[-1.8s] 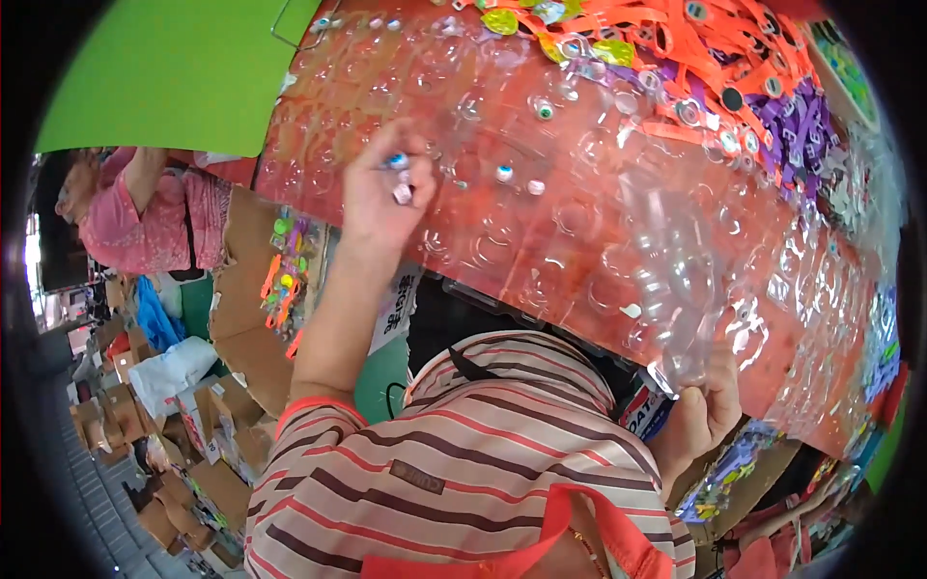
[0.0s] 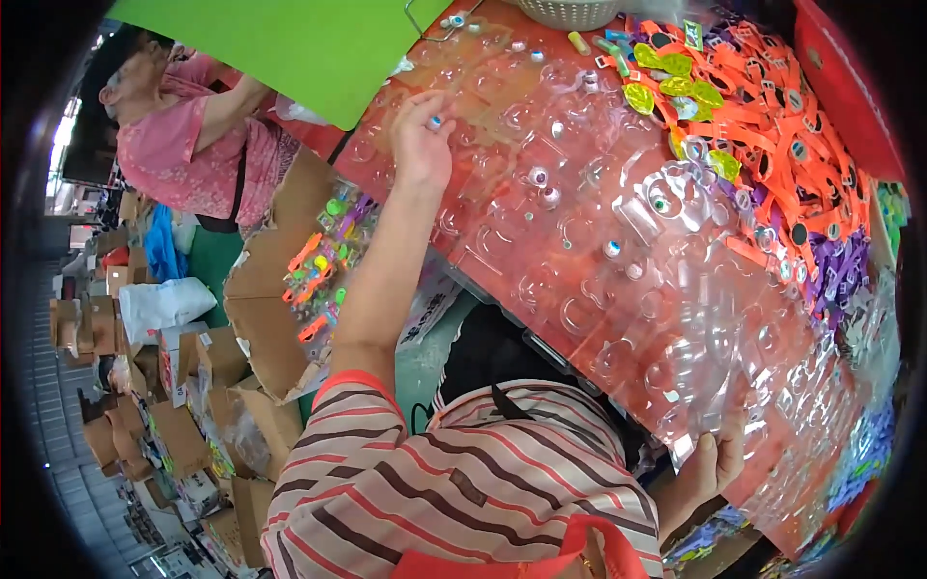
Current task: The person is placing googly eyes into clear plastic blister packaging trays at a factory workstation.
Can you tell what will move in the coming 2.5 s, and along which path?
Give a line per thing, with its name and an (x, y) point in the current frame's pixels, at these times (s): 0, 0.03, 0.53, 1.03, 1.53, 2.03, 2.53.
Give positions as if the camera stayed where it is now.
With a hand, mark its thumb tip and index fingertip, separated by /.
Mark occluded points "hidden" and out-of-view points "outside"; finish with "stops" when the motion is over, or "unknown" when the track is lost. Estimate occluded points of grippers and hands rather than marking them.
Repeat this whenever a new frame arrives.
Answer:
stack of clear plastic blister trays: (701, 340) (701, 339) (701, 340) (693, 309) (691, 381) (698, 432) (710, 427)
blue googly eye: (435, 122) (437, 122) (419, 108) (449, 130) stops
left hand: (433, 99)/(431, 93) (435, 98)/(434, 92) (444, 100)/(434, 78) (596, 241)/(607, 191) (686, 370)/(709, 285) (699, 452)/(754, 361) (709, 438)/(744, 362)
right hand: (703, 432)/(702, 429) (704, 432)/(702, 429) (703, 432)/(700, 429) (673, 392)/(685, 388) (688, 428)/(708, 408) (719, 443)/(707, 431) (702, 429)/(705, 423)

